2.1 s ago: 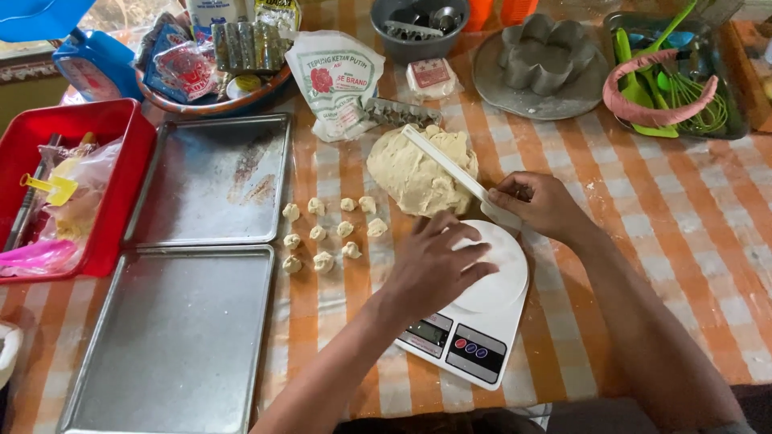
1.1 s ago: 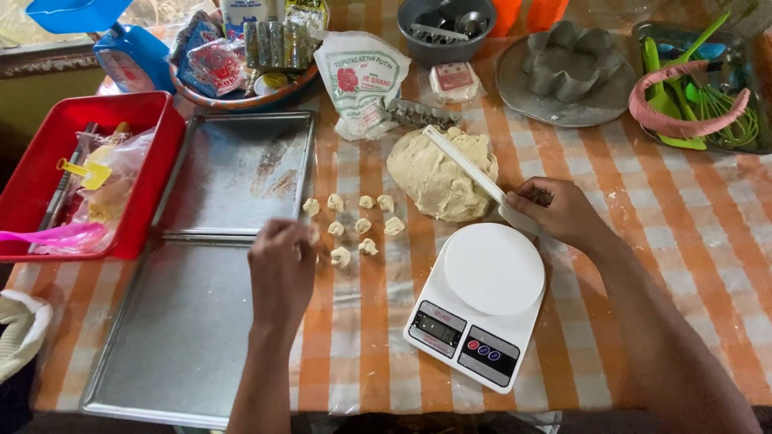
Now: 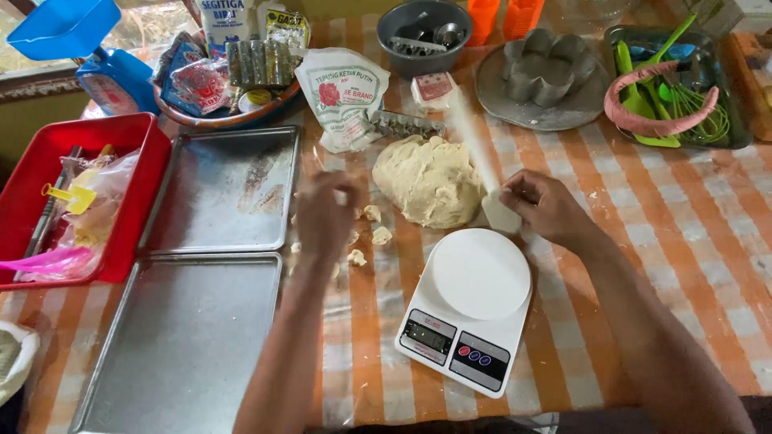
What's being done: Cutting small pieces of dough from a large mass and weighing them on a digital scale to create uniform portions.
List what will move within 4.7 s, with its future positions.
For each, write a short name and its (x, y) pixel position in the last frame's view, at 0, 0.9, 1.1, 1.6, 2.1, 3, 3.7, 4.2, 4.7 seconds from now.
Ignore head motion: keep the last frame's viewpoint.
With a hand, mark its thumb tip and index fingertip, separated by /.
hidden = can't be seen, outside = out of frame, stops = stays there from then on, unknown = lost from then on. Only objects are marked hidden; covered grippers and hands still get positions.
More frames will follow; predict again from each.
white plastic spatula: (481, 157) (536, 167) (527, 174) (500, 172) (487, 181) (490, 177) (496, 170) (489, 179) (483, 180)
left hand: (358, 187)/(358, 190) (435, 229)/(423, 227) (428, 227)/(420, 220) (419, 229)/(423, 233) (415, 235)/(421, 238) (422, 237)/(421, 244) (429, 233)/(426, 236) (425, 232)/(430, 235) (407, 239)/(411, 243)
right hand: (503, 194)/(504, 196) (486, 205)/(495, 182) (482, 198)/(483, 185) (458, 197)/(457, 186) (448, 207)/(446, 194) (459, 205)/(453, 195) (459, 197)/(457, 187) (461, 207)/(455, 199) (451, 212)/(448, 205)

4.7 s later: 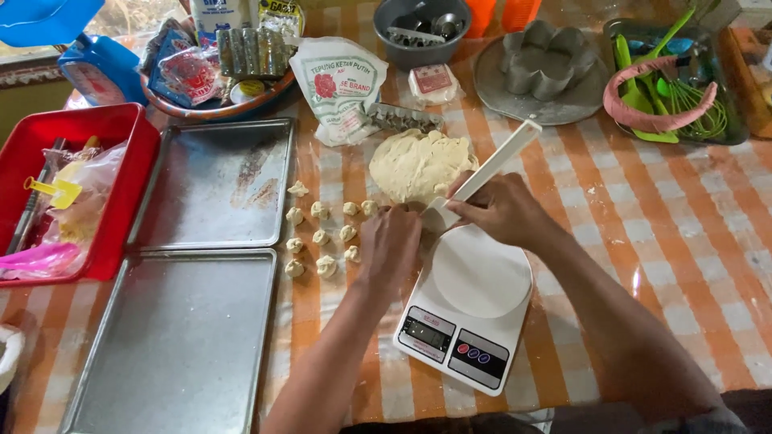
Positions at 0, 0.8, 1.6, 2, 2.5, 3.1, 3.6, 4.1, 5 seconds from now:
white plastic spatula: (482, 175) (480, 175) (516, 146) (518, 131) (450, 166) stops
small dough piece: hidden (418, 230) hidden hidden (460, 227) (486, 265) stops
left hand: (404, 235)/(408, 238) (392, 236)/(396, 241) (408, 228)/(407, 219) (430, 213)/(431, 207) (454, 234)/(461, 227) (488, 263)/(484, 264) (446, 227)/(432, 241) (408, 254)/(407, 257) (419, 254)/(410, 266)
right hand: (450, 207)/(446, 200) (452, 207)/(444, 199) (482, 181)/(480, 166) (492, 170)/(491, 150) (473, 180)/(462, 159) (471, 182)/(463, 158) (476, 185)/(475, 170) (503, 154)/(483, 184) (470, 193)/(483, 180)

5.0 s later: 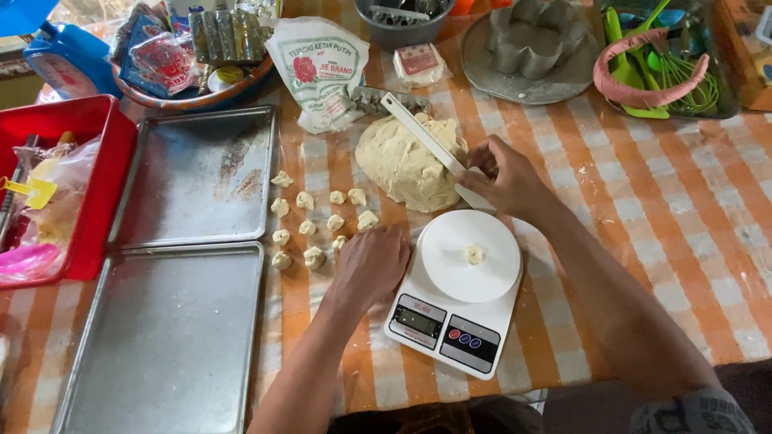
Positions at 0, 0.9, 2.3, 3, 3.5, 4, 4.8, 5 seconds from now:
white plastic spatula: (439, 152) (434, 149) (439, 150) (439, 153) (440, 152) (491, 106) (495, 82) (491, 94)
small dough piece: (475, 254) (457, 239) (303, 183) stops
left hand: (407, 241)/(399, 253) (403, 242)/(389, 249) (403, 239)/(394, 249) (448, 227)/(451, 221) (293, 179)/(306, 156) (340, 169)/(342, 148) (428, 193)/(425, 181) (420, 198)/(414, 194)
right hand: (457, 176)/(471, 163) (459, 246)/(457, 238) (460, 169)/(468, 170) (459, 172)/(467, 173) (462, 172)/(464, 167) (482, 155)/(490, 143) (450, 135)/(460, 130) (450, 149)/(458, 150)

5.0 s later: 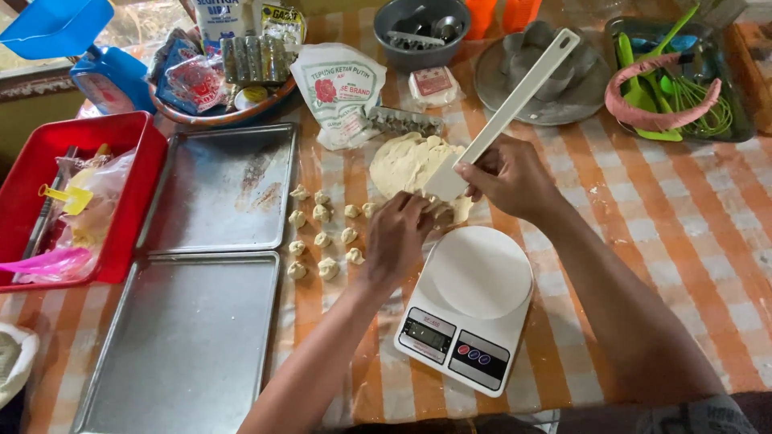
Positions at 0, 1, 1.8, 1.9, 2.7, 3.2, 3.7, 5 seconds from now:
white plastic spatula: (502, 117) (450, 173) (476, 141) (478, 138) (470, 152) (469, 149) (488, 133) (486, 132)
left hand: (432, 213)/(427, 210) (419, 242)/(413, 237) (423, 230)/(417, 213) (432, 231)/(420, 213) (435, 226)/(431, 220) (424, 231)/(419, 221) (417, 222)/(422, 216) (408, 218)/(424, 218)
right hand: (462, 167)/(470, 168) (432, 211)/(442, 211) (446, 187)/(450, 184) (448, 186)/(452, 180) (439, 194)/(447, 194) (439, 195)/(446, 196) (449, 183)/(453, 180) (450, 188)/(460, 183)

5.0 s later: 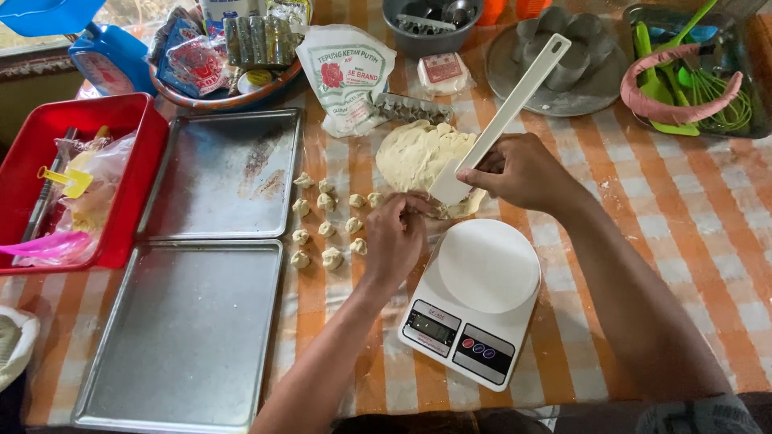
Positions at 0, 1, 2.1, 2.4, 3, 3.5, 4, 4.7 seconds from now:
white plastic spatula: (501, 121) (500, 120) (498, 122) (462, 141) (430, 158) (430, 158) (430, 158) (495, 111)
small dough piece: hidden (415, 205) (406, 213) (407, 212) (428, 189) (484, 250) (489, 263) (489, 263)
left hand: (416, 209)/(432, 208) (425, 207)/(422, 199) (433, 205)/(425, 203) (420, 209)/(421, 191) (428, 195)/(414, 188) (431, 211)/(432, 206) (419, 208)/(417, 202) (415, 195)/(416, 197)
right hand: (461, 178)/(471, 173) (462, 176)/(467, 166) (455, 179)/(466, 175) (441, 197)/(455, 193) (433, 212)/(418, 186) (492, 258)/(480, 252) (478, 190)/(476, 186) (515, 152)/(509, 138)

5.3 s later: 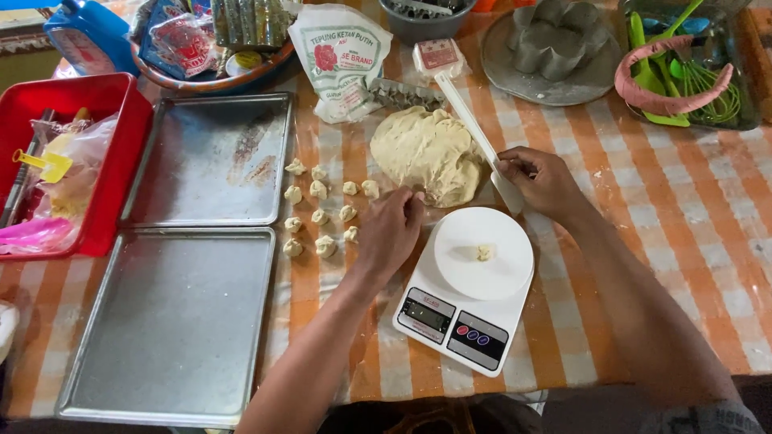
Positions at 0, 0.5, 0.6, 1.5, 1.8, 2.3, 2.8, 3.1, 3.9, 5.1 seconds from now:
white plastic spatula: (480, 141) (481, 142) (481, 140) (480, 141) (482, 142) (482, 142) (575, 111) (543, 102) (463, 137) (463, 136)
small dough piece: (484, 252) (484, 252) (484, 252) (357, 156) (345, 167) stops
left hand: (423, 196)/(415, 217) (444, 209)/(439, 210) (481, 235)/(475, 221) (365, 161)/(365, 155) (342, 169)/(348, 161) (347, 163)/(348, 156) (460, 199)/(428, 197) (439, 189)/(424, 192) (408, 210)/(409, 212) (414, 219)/(408, 212)
right hand: (499, 159)/(497, 160) (499, 160)/(494, 165) (499, 163)/(494, 168) (501, 164)/(494, 170) (501, 161)/(493, 166) (500, 164)/(494, 170) (509, 144)/(518, 143) (478, 144)/(486, 138) (431, 172)/(446, 181) (427, 183)/(451, 196)

